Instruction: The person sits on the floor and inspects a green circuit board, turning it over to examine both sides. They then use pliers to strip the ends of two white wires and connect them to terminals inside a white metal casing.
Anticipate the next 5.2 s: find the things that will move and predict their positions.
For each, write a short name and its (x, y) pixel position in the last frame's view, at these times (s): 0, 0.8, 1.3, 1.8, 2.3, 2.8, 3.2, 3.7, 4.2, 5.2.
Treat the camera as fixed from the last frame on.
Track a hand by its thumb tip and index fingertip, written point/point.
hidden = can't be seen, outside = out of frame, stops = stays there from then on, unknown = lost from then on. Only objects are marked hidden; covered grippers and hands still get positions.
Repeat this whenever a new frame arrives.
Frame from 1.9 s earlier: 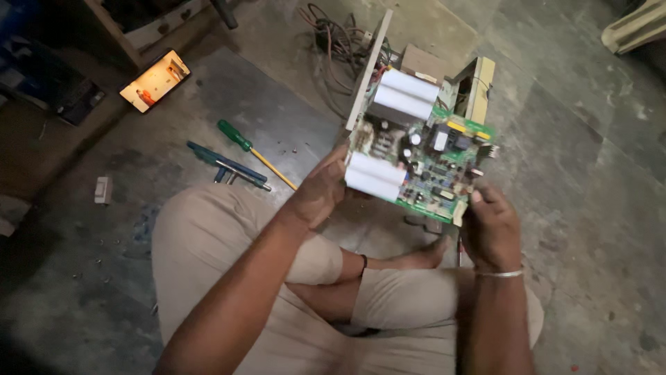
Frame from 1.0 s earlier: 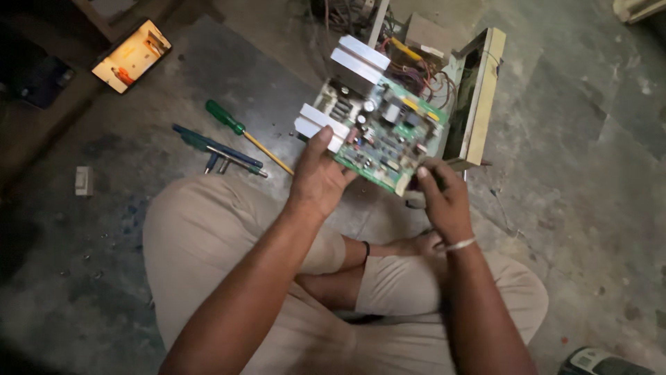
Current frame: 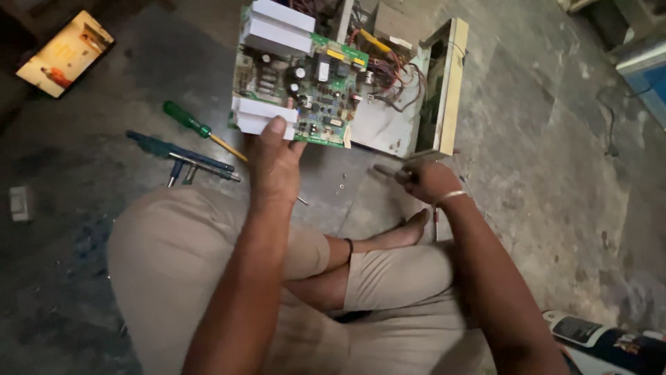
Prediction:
green circuit board with heat sinks: (299, 81) (293, 72) (265, 65) (274, 69) (285, 77) (290, 86) (291, 91) (314, 93) (321, 98) (313, 106)
small dark cleaning brush: (395, 174) (363, 106) (345, 116) (358, 104) (379, 123) (414, 190) (405, 192) (398, 201) (426, 208) (426, 208)
left hand: (279, 124)/(266, 94) (311, 134)/(284, 108) (286, 120)/(255, 91) (290, 119)/(268, 94) (297, 120)/(273, 90) (252, 121)/(260, 100) (238, 125)/(259, 101) (256, 129)/(268, 99) (282, 135)/(278, 104) (276, 127)/(278, 108)
right hand: (407, 187)/(406, 173) (355, 110)/(365, 97) (342, 120)/(345, 104) (356, 113)/(361, 92) (376, 119)/(375, 107) (415, 197)/(422, 193) (406, 191)/(414, 190) (389, 195)/(382, 183) (355, 180)/(364, 160) (366, 169)/(364, 164)

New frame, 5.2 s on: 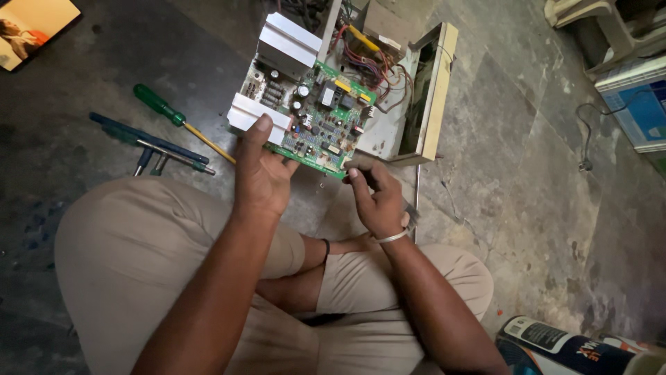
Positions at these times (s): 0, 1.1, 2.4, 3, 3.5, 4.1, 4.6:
green circuit board with heat sinks: (304, 104) (301, 102) (321, 122) (324, 131) (324, 129) (355, 138) (367, 153)
left hand: (264, 125)/(266, 103) (264, 127)/(265, 105) (297, 138)/(296, 121) (301, 139)/(301, 123) (315, 147)/(313, 124) (356, 185)/(316, 123) (353, 199)/(333, 138)
right hand: (353, 172)/(351, 167) (339, 180)/(343, 167) (329, 180)/(331, 166) (333, 182)/(335, 174) (330, 182)/(334, 174) (393, 162)/(438, 119) (395, 170)/(425, 134)

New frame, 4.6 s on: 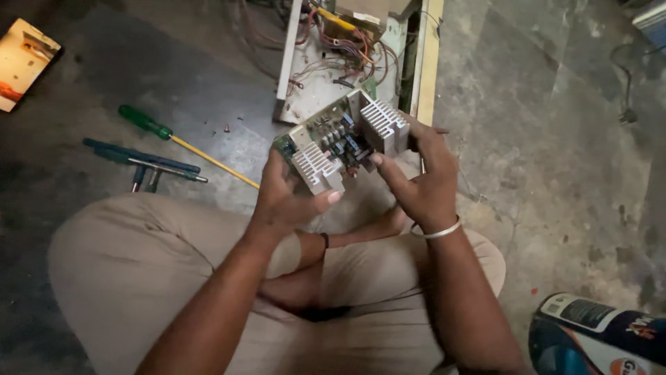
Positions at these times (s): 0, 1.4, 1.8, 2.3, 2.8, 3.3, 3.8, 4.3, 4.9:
green circuit board with heat sinks: (343, 144) (334, 131) (339, 129) (343, 128) (353, 123) stops
left hand: (333, 195)/(309, 134) (364, 211)/(350, 165) (356, 195)/(350, 172) (380, 211)/(336, 171) (379, 214)/(330, 180) (383, 219)/(340, 182) (382, 223)/(348, 187) (382, 224)/(351, 186) (380, 218)/(341, 179)
right hand: (375, 158)/(401, 115) (383, 154)/(401, 120) (395, 150)/(406, 128) (404, 151)/(414, 123) (407, 154)/(426, 125) (407, 153)/(418, 126) (406, 153)/(417, 126) (408, 152)/(422, 124) (405, 153)/(423, 123)

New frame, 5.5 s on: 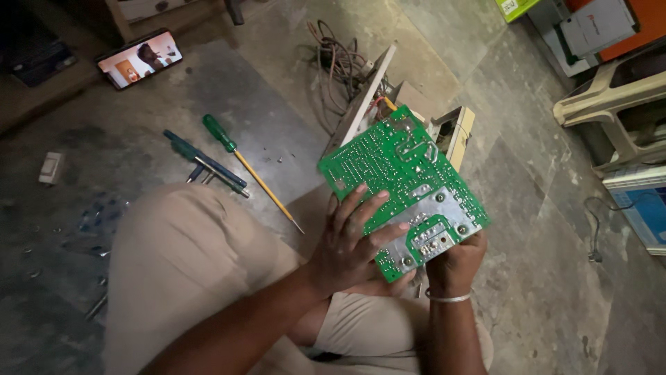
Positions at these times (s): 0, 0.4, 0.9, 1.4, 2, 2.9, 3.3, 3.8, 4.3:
green circuit board with heat sinks: (404, 192) (400, 191) (398, 198) (397, 229) (385, 229) stops
left hand: (413, 268)/(401, 223) (410, 266)/(400, 218) (382, 245)/(366, 179) (375, 234)/(381, 198) (371, 208)/(365, 195) (362, 189)/(376, 184) (359, 190)/(373, 184) stops
right hand: (438, 225)/(451, 206) (439, 224)/(453, 204) (444, 222)/(455, 197) (443, 217)/(437, 195) (432, 211)/(429, 200) (451, 206)/(430, 203) (450, 205)/(429, 193) (450, 203)/(433, 201) (451, 204)/(433, 210)

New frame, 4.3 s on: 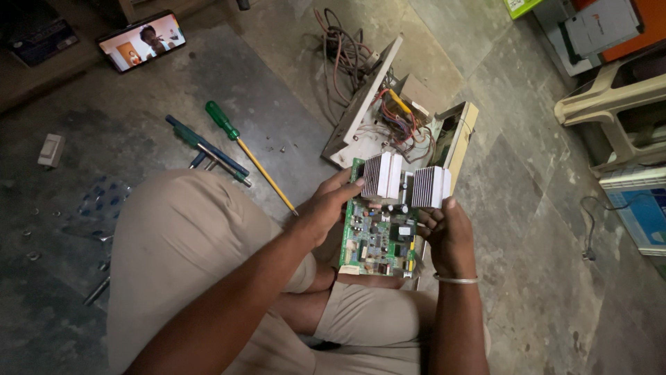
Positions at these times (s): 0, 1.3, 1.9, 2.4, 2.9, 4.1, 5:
green circuit board with heat sinks: (389, 217) (390, 216) (395, 216) (396, 217) (402, 229) (413, 235) (410, 234)
left hand: (362, 180)/(374, 171) (363, 184)/(373, 174) (370, 193)/(380, 178) (373, 195)/(381, 179) (376, 196)/(373, 185) (393, 210)/(386, 207) (392, 209)/(380, 205)
right hand: (453, 198)/(435, 203) (455, 196)/(428, 197) (457, 195)/(427, 196) (457, 194)/(425, 195) (456, 193)/(427, 187) (462, 195)/(432, 187) (466, 197)/(435, 186)

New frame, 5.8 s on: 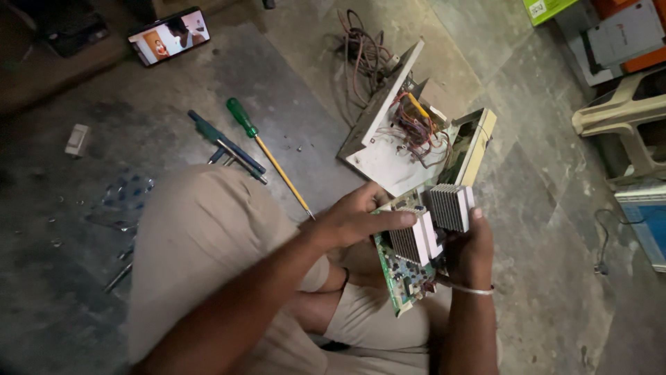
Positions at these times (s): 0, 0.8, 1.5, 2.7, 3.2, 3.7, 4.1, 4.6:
green circuit board with heat sinks: (416, 240) (396, 222) (385, 222) (405, 221) (457, 201) stops
left hand: (407, 218)/(400, 201) (355, 171)/(371, 162) (352, 169)/(371, 161) (387, 199)/(384, 177) (381, 203)/(388, 205) (384, 220)/(387, 214) stops
right hand: (477, 213)/(450, 204) (431, 242)/(456, 200) (409, 248)/(442, 203) (456, 231)/(468, 206) (519, 231)/(507, 216) (525, 242)/(522, 215) (522, 247)/(531, 219) (515, 249)/(531, 223)

